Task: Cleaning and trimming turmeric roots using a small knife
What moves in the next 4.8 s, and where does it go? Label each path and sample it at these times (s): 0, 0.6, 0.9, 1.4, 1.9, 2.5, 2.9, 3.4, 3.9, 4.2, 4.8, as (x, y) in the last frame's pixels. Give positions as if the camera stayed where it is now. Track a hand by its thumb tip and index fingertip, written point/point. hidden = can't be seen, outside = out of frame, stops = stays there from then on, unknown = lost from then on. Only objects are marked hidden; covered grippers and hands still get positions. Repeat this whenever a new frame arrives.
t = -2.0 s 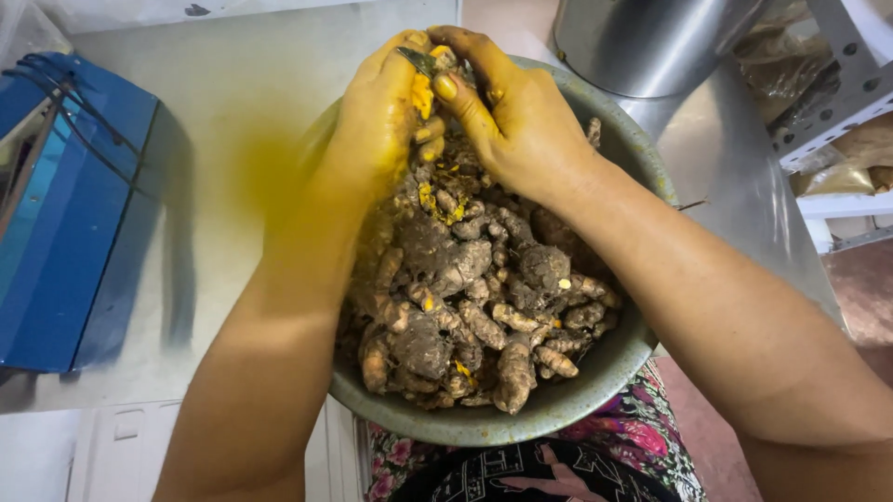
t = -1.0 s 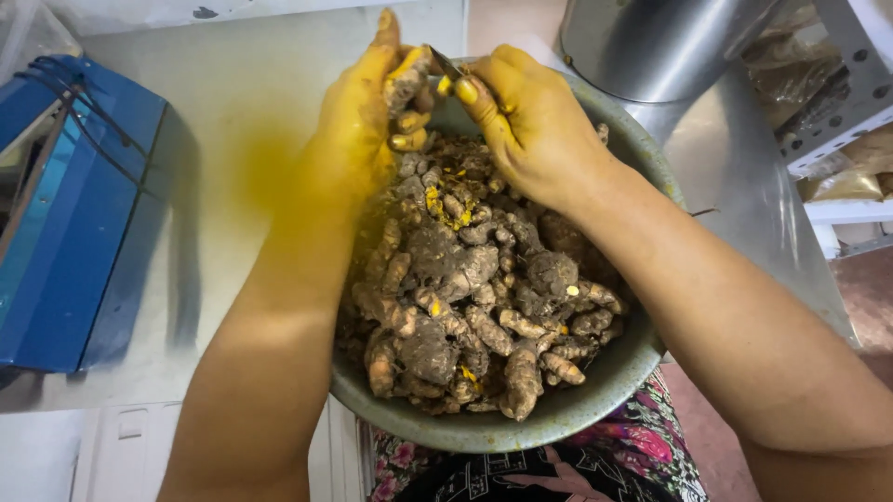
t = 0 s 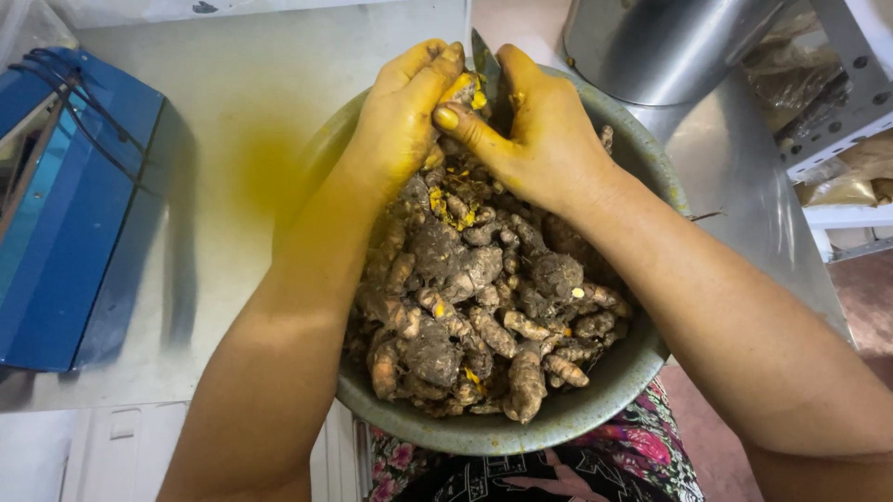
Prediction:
small knife: (486, 64) (470, 83) (478, 71) (458, 88) (467, 83) (484, 60) (475, 69) (466, 78) (464, 89) (454, 105) (458, 108)
turmeric root piece: (462, 92) (449, 88) (457, 89) (450, 82) (443, 86) (444, 76) (447, 84) (447, 92) (443, 93) (449, 90) (438, 99)
left hand: (456, 59)/(457, 79) (453, 50)/(453, 78) (453, 54)/(451, 78) (431, 31)/(455, 75) (396, 19)/(436, 80) (384, 22)/(436, 66) (392, 22)/(436, 77) (384, 21)/(431, 83) (378, 21)/(434, 83) (392, 22)/(434, 77) (391, 21)/(427, 83)
right hand: (439, 114)/(496, 105) (443, 111)/(474, 116) (442, 109)/(483, 104) (444, 116)/(465, 111) (441, 117)/(469, 118) (484, 85)/(503, 105) (474, 95)/(491, 107) (466, 107)/(480, 121) (459, 111)/(476, 121) (449, 133)/(466, 132) (429, 160)/(466, 148)

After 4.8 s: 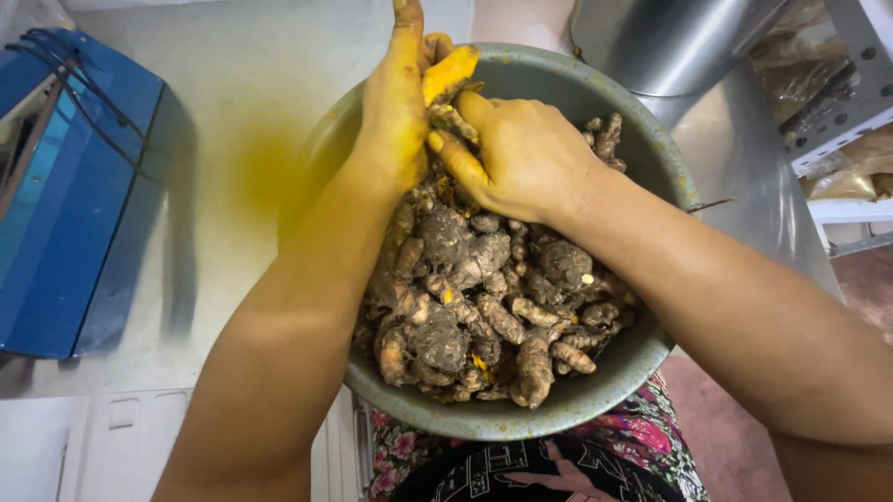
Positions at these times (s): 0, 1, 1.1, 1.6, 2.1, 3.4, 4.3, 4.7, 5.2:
small knife: (467, 91) (481, 71) (484, 64) (473, 86) (483, 64) (484, 67) (466, 91) (475, 71) (472, 87)
left hand: outside/(437, 64) (461, 9)/(481, 73) (467, 18)/(484, 67) (467, 17)/(470, 58) (473, 41)/(471, 61) (472, 39)/(484, 71) (460, 15)/(462, 61) (430, 5)/(472, 58) (438, 6)/(469, 49)
right hand: (438, 143)/(475, 133) (435, 133)/(505, 89) (433, 131)/(505, 86) (432, 131)/(491, 108) (430, 136)/(499, 91) (439, 128)/(483, 93) (433, 129)/(472, 110) (432, 131)/(493, 108) (438, 125)/(482, 117)

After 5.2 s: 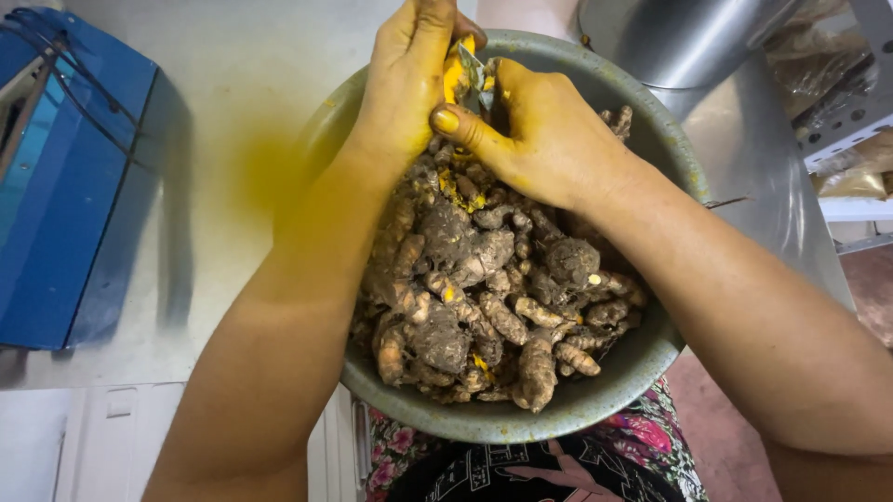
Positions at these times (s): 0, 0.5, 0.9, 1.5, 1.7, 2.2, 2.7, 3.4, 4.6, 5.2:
small knife: (476, 77) (461, 96) (475, 71) (471, 87) (467, 80) (464, 87) (505, 61) (497, 56) (497, 49) (484, 69)
left hand: outside/(474, 37) outside/(471, 39) outside/(467, 35) outside/(460, 31) outside/(459, 34) (479, 12)/(463, 34) (467, 8)/(491, 37) (477, 17)/(479, 39) (477, 18)/(473, 35) (484, 24)/(481, 48)
right hand: (440, 117)/(486, 109) (441, 120)/(484, 144) (442, 116)/(490, 102) (441, 121)/(484, 115) (442, 120)/(489, 105) (449, 112)/(495, 113) (441, 117)/(515, 76) (435, 118)/(516, 86) (434, 117)/(500, 89) (434, 126)/(480, 117)

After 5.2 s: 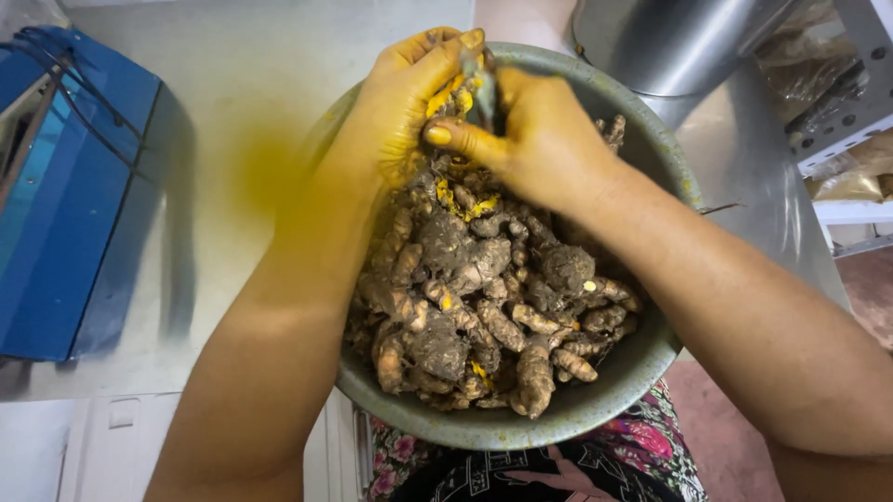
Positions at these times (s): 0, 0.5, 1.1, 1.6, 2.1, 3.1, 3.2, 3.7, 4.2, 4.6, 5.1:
small knife: (480, 84) (485, 73) (482, 72) (474, 85) (478, 88) (457, 105) (462, 108) (455, 106) (462, 117) (462, 137) (487, 80)
turmeric root piece: (451, 96) (455, 91) (455, 93) (453, 95) (454, 87) (457, 79) (458, 80) (459, 78) (457, 83) stops
left hand: (479, 42)/(477, 63) (467, 34)/(471, 45) (466, 42)/(468, 43) (473, 38)/(474, 53) (470, 29)/(465, 51) (466, 33)/(463, 61) (466, 30)/(462, 62) (466, 26)/(466, 63) (463, 24)/(462, 74) (454, 30)/(472, 64) (463, 25)/(474, 61)
right hand: (432, 139)/(477, 129) (433, 129)/(479, 81) (435, 131)/(479, 94) (435, 132)/(467, 107) (434, 134)/(482, 116) (434, 133)/(470, 134) (437, 133)/(477, 134) (434, 136)/(471, 127) (440, 135)/(501, 144) (435, 158)/(485, 135) (443, 124)/(500, 82)

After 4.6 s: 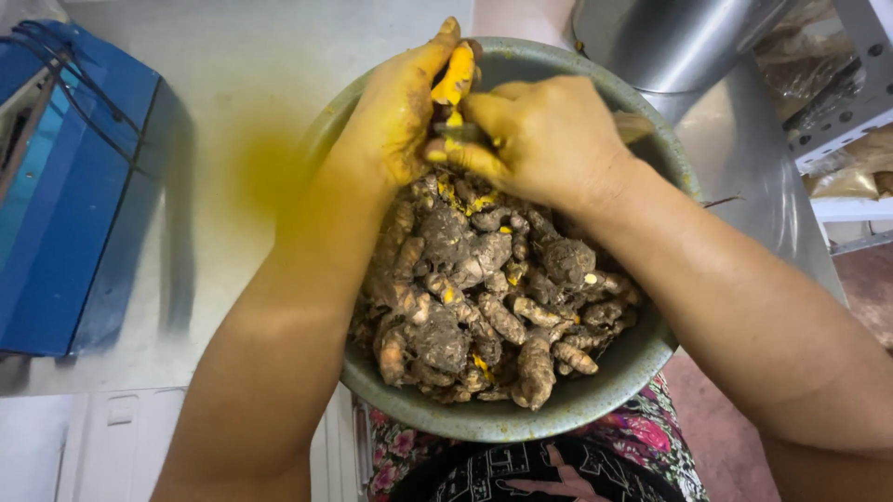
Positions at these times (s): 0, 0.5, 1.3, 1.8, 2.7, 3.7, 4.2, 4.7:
small knife: (463, 131) (488, 74) (497, 52) (479, 82) (483, 57) (490, 76) (478, 75) (475, 81)
turmeric root piece: (453, 77) (455, 82) (470, 80) (481, 70) (459, 81) stops
left hand: (456, 24)/(473, 58) (465, 18)/(476, 55) (478, 36)/(462, 48) (487, 28)/(486, 45) (473, 17)/(469, 38) (464, 5)/(464, 45) (472, 10)/(473, 45) (466, 3)/(468, 44)
right hand: (437, 152)/(486, 130) (445, 118)/(501, 76) (446, 103)/(511, 82) (452, 100)/(489, 114) (438, 113)/(479, 77) (437, 126)/(488, 89) (439, 120)/(484, 103) (439, 120)/(479, 99)

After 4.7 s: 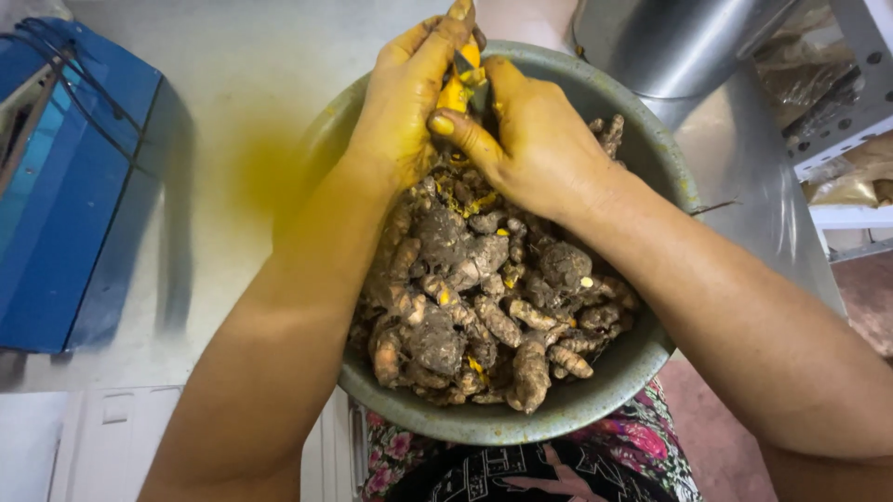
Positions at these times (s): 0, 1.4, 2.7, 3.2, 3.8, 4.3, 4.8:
small knife: (473, 84) (472, 57) (502, 26) (507, 22) (494, 70) (485, 122) hidden
turmeric root piece: (458, 84) (448, 34) (478, 46) (468, 48) (425, 59) (416, 77) outside
left hand: (464, 5)/(467, 46) (459, 63)/outside (470, 52)/(491, 28) (481, 71)/(484, 23) (426, 75)/(429, 29) (415, 58)/(421, 69) outside
right hand: (437, 122)/(477, 102) (476, 78)/(472, 35) (502, 45)/outside (508, 36)/outside (485, 89)/(492, 43) (472, 149)/(485, 100) (461, 143)/(483, 130)

